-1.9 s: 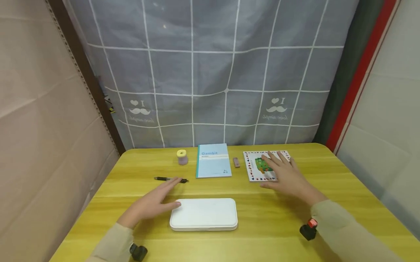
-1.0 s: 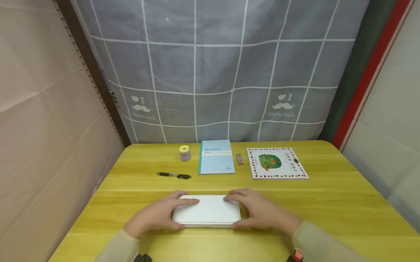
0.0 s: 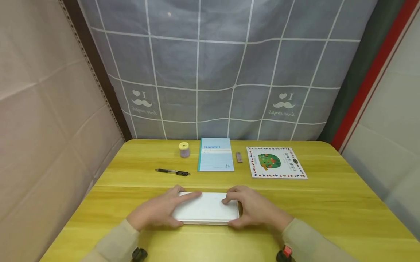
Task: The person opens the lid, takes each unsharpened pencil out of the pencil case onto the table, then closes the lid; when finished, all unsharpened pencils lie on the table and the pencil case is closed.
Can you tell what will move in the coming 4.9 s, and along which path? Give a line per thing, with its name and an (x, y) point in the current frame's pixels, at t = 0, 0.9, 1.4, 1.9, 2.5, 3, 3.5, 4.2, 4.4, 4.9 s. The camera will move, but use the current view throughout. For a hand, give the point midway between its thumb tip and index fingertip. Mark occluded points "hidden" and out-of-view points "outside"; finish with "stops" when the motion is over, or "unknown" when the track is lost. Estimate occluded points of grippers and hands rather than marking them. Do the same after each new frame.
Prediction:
white pencil case: (205, 208) (205, 208) (206, 206) (207, 198) stops
red striped pencil: hidden hidden (206, 201) (206, 201) (206, 201) (206, 201) (206, 201) (206, 200) (206, 199) (229, 188)
left hand: (191, 210) (189, 211) (181, 199) (180, 197) (180, 202) stops
right hand: (225, 217) (226, 214) (227, 194) (233, 179) (233, 179) (231, 177) (224, 202) (222, 203) (223, 201) (246, 190)

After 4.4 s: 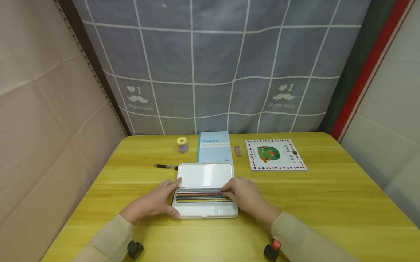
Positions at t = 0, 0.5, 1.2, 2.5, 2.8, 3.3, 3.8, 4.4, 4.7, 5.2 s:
red striped pencil: (205, 194) (227, 182) (265, 175) (266, 179) stops
black pencil: hidden (205, 199) (205, 199) (205, 199) (205, 199) (205, 199) (205, 199) (205, 201) (206, 199) (231, 187)
right hand: (221, 195) (245, 184) (280, 178) (276, 175) (261, 176) (232, 191) (224, 199) (224, 202) (226, 198) (250, 185)

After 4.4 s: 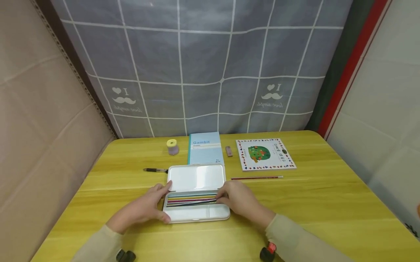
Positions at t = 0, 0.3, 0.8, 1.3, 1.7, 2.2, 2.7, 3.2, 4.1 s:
black pencil: (196, 203) (197, 201) (223, 188) (247, 183) (254, 184) (258, 185) (258, 183) (257, 182) (255, 176)
right hand: (216, 203) (218, 198) (242, 185) (264, 181) (273, 182) (276, 184) (276, 183) (276, 183) (239, 182)

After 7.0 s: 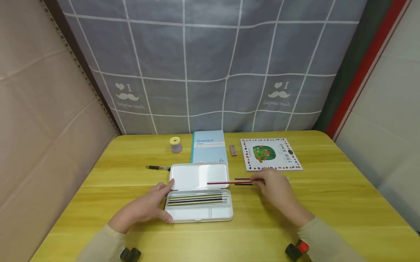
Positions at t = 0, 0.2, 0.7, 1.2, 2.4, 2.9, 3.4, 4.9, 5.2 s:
red striped pencil: (237, 183) (246, 183) (260, 186) (263, 189) stops
right hand: (253, 183) (262, 184) (277, 188) (281, 191) (276, 187) (247, 185) (223, 192) (213, 201) (213, 202)

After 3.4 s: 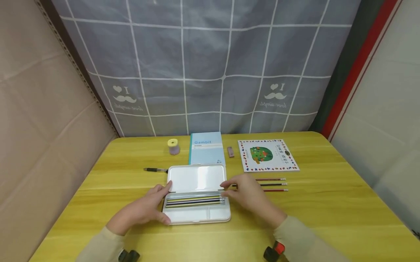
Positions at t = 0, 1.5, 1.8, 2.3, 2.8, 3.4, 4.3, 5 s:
yellow striped pencil: (196, 199) (195, 201) (196, 204) (196, 200) (230, 189) (255, 191) (260, 197) (260, 196)
right hand: (221, 193) (210, 202) (210, 203) (214, 198) (245, 190) (271, 193) (277, 200) (275, 198)

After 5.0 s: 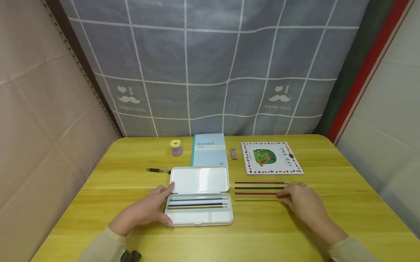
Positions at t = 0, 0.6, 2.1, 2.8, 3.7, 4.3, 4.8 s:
teal striped pencil: (198, 199) (198, 199) (197, 202) (198, 203) (214, 195) (241, 193) (259, 199)
right hand: (279, 201) (263, 197) (212, 204) (212, 204) (230, 195) (257, 195) (277, 200)

